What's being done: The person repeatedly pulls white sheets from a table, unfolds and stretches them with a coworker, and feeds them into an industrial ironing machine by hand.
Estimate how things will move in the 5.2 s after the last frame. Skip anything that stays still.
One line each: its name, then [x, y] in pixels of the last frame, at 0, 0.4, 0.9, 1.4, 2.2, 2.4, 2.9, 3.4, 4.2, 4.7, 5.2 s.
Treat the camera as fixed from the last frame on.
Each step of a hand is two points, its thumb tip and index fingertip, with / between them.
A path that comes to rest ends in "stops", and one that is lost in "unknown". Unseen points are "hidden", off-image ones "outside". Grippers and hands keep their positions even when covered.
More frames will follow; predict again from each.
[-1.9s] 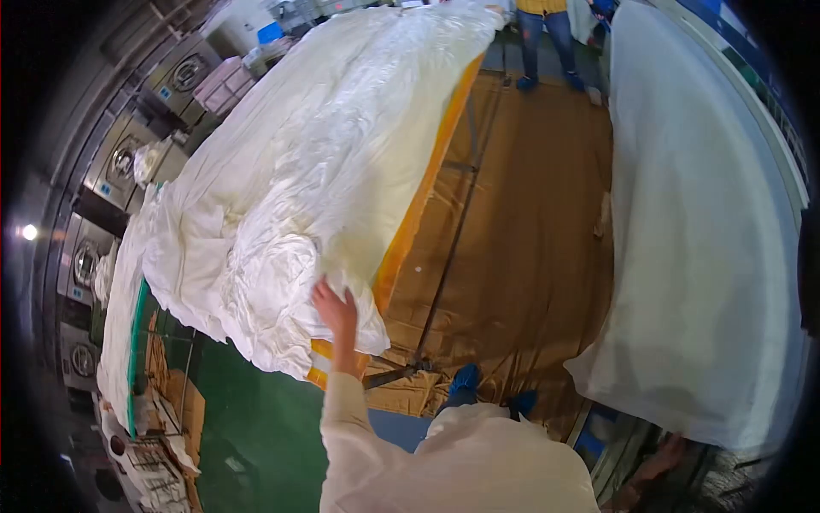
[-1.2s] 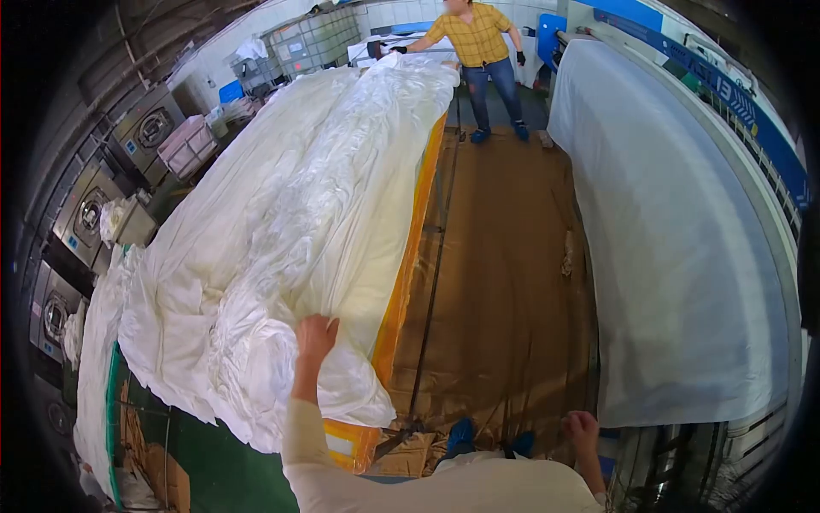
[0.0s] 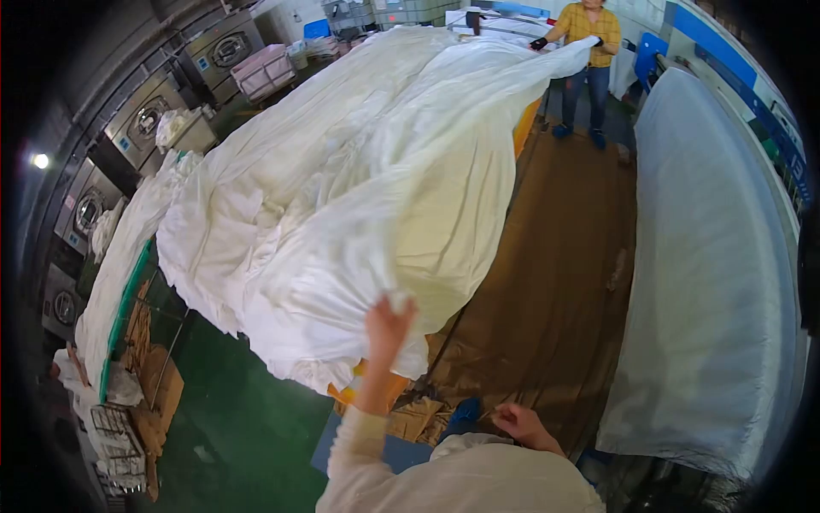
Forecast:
white sheet: [404, 186] [437, 206] [462, 209] [521, 225] [440, 216] [449, 218] [472, 209] [451, 224] [492, 226] [543, 236] [569, 263]
left hand: [416, 301]/[400, 303] [491, 343]/[484, 325] [394, 323]/[388, 323] [589, 390]/[583, 396] [583, 328]/[570, 332] [419, 250]/[408, 235] [300, 235]/[287, 236] [430, 347]/[412, 329] [397, 298]/[374, 293] [449, 307]/[442, 305] [454, 383]/[449, 375]
right hand: [495, 423]/[498, 408] [465, 364]/[470, 342] [548, 380]/[534, 362] [669, 409]/[665, 392] [578, 368]/[593, 348] [583, 381]/[589, 365] [572, 394]/[572, 381] [575, 382]/[575, 370] [589, 398]/[586, 395] [621, 393]/[621, 383] [638, 418]/[638, 399]

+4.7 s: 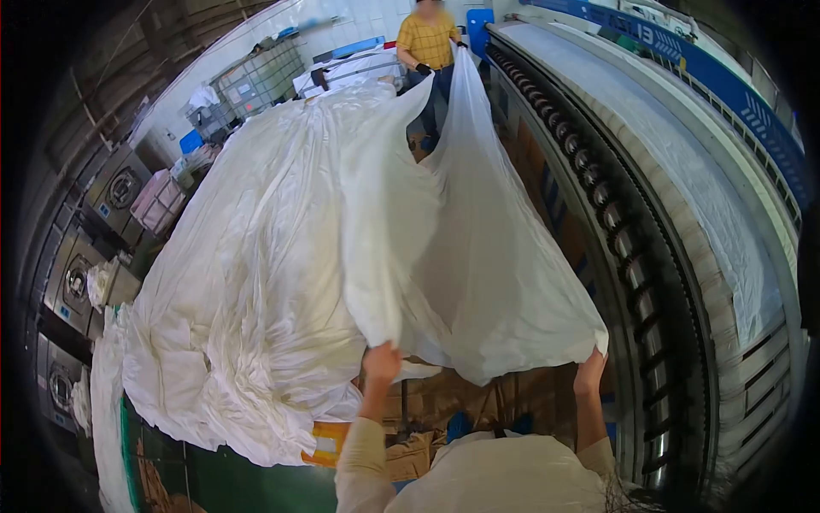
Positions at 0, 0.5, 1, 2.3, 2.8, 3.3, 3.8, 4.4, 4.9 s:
white sheet: [455, 244] [493, 254] [465, 222] [568, 221] [580, 220] [598, 219] [601, 223] [581, 218] [602, 203]
left hand: [398, 350]/[392, 352] [444, 412]/[435, 408] [459, 373]/[447, 359] [615, 355]/[647, 334] [628, 347]/[656, 323] [650, 346]/[677, 314] [541, 365]/[548, 335] [516, 383]/[519, 363] [517, 328]/[529, 312]
right hand: [595, 337]/[591, 329] [621, 349]/[611, 333] [439, 344]/[443, 314] [762, 301]/[759, 316] [764, 297]/[766, 297] [748, 296]/[751, 291] [766, 285]/[767, 279] [597, 340]/[607, 338] [609, 326]/[613, 320]

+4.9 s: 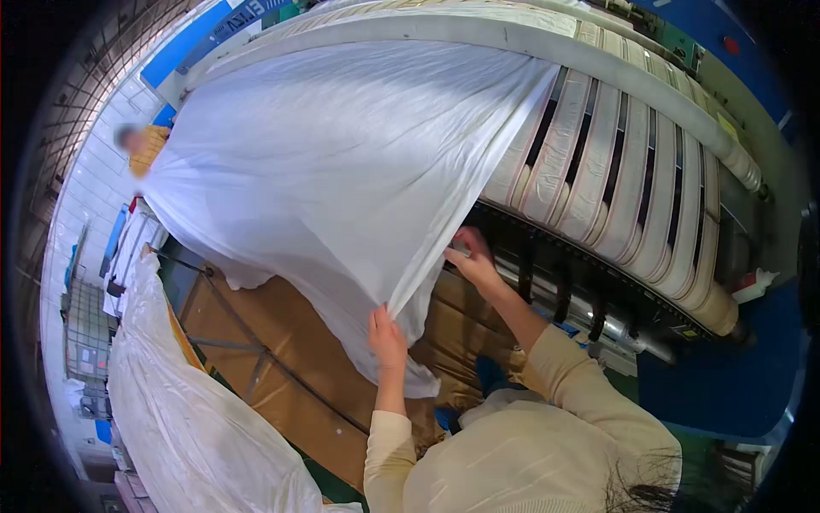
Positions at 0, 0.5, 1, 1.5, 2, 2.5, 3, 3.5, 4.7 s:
white sheet: [346, 173] [363, 153] [381, 170] [383, 162] [375, 190] [341, 221] [309, 248] [346, 205] [289, 197]
white sheet: [205, 423] [205, 423] [205, 423] [205, 423] [205, 423] [205, 423] [205, 423] [205, 423] [231, 454]
left hand: [391, 322]/[385, 304] [401, 318]/[399, 293] [465, 288]/[475, 271] [481, 269]/[487, 253] [433, 378]/[431, 376] [452, 328]/[430, 319] [449, 362]/[444, 362] outside [344, 388]/[347, 383]
right hand: [448, 245]/[447, 235] [445, 268]/[445, 269] [474, 260]/[467, 265] [467, 283]/[461, 280] [452, 276]/[461, 273] [480, 273]/[470, 267] [502, 230]/[502, 228] [494, 235]/[496, 240] [422, 310]/[414, 306]

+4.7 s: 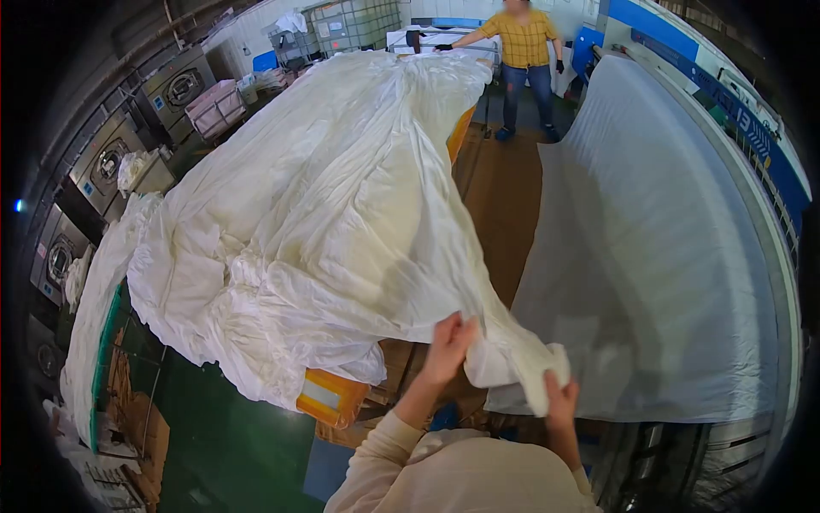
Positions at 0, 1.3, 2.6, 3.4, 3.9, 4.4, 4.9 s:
white sheet: [384, 231] [398, 210] [515, 217] [510, 256] [526, 255] [517, 244] [513, 256]
left hand: [471, 325]/[474, 325] [455, 300]/[453, 273] [480, 317]/[491, 311] [428, 322]/[433, 324] [437, 281]/[438, 287] [436, 273]/[437, 277] [427, 363]/[408, 336]
right hand: [558, 375]/[557, 366] [575, 381]/[557, 375] [587, 369]/[571, 365] [615, 379]/[595, 352] [656, 374]/[640, 343] [634, 371]/[611, 346] [575, 398]/[561, 349]

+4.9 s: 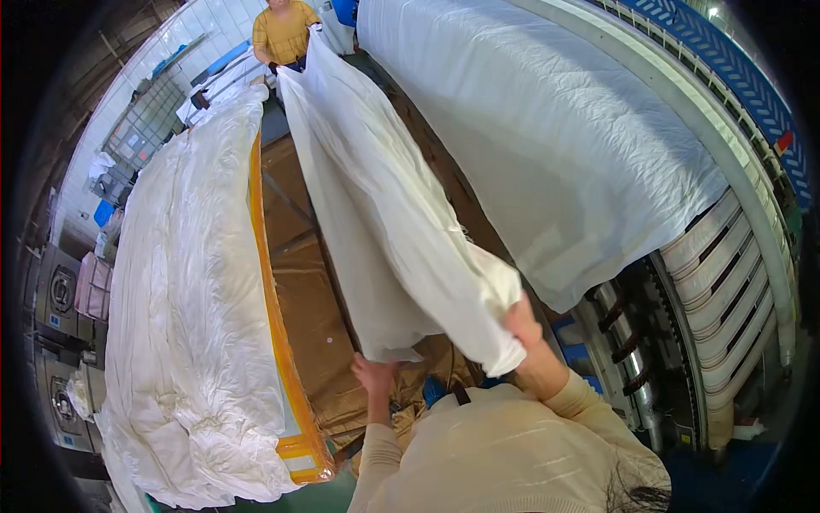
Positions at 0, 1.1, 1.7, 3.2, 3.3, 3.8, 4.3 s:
white sheet: [391, 218] [355, 265] [354, 214] [488, 157] [491, 159] [496, 154] [514, 142]
left hand: [394, 357]/[363, 348] [308, 384]/[305, 380] [424, 357]/[395, 340] [554, 304]/[567, 275] [557, 301]/[571, 273] [560, 295]/[577, 265] [588, 280]/[606, 246]
right hand: [514, 306]/[472, 273] [464, 328]/[470, 333] [383, 347]/[391, 347] [683, 192]/[689, 196] [685, 191]/[690, 192] [691, 191]/[692, 189] [709, 197]/[710, 193]

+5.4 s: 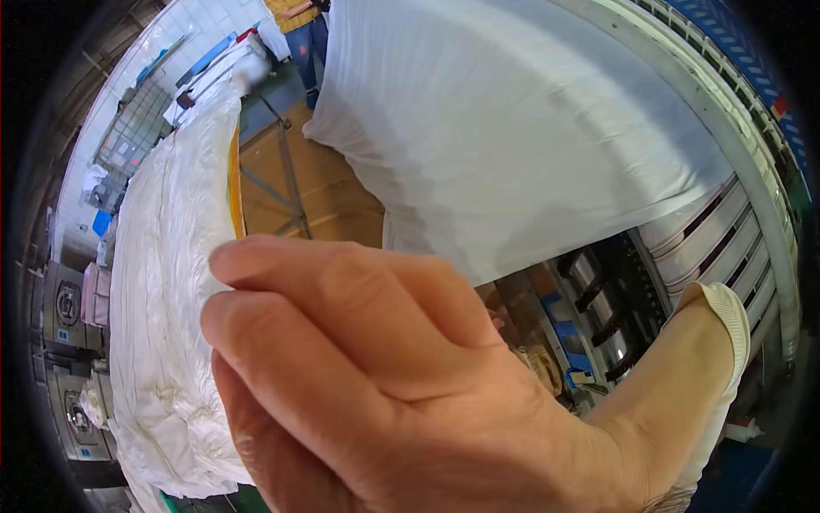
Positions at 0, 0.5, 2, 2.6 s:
white sheet: [512, 135] [512, 135] [512, 135] [474, 99]
left hand: [497, 336]/[501, 323] [478, 352]/[479, 338] [466, 348]/[466, 344] [453, 355]/[449, 348]
right hand: [366, 500]/[327, 472] outside/[266, 503] [704, 468]/[683, 510] [565, 184]/[559, 192]

